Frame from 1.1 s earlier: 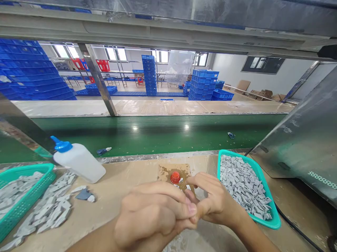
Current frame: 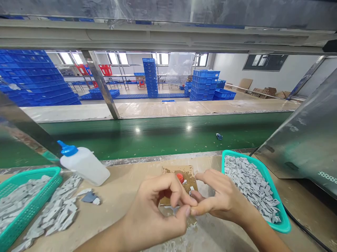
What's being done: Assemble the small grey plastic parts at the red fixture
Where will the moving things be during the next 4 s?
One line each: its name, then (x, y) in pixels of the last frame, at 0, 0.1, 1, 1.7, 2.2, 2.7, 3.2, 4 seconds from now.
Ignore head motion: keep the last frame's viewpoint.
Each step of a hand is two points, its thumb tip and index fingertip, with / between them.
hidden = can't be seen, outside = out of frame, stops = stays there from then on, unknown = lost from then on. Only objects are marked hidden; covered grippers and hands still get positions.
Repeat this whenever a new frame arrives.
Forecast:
blue and grey plastic part: (219, 137) (219, 137) (219, 137) hidden hidden (169, 178) (162, 176) (158, 177)
small light grey plastic piece: hidden hidden hidden hidden hidden (221, 172) (204, 175) (181, 178)
left hand: (185, 204)/(171, 212) (181, 200)/(173, 213) (206, 191)/(213, 196) (199, 144)/(197, 144) (192, 145)/(192, 136) (179, 177)/(179, 169) (178, 186)/(178, 183) (170, 163)/(167, 169)
right hand: (196, 187)/(184, 211) (195, 187)/(184, 206) (226, 179)/(215, 166) (239, 165)/(234, 166) (240, 165)/(234, 165) (221, 172)/(225, 173) (181, 186)/(176, 185) (183, 179)/(183, 180)

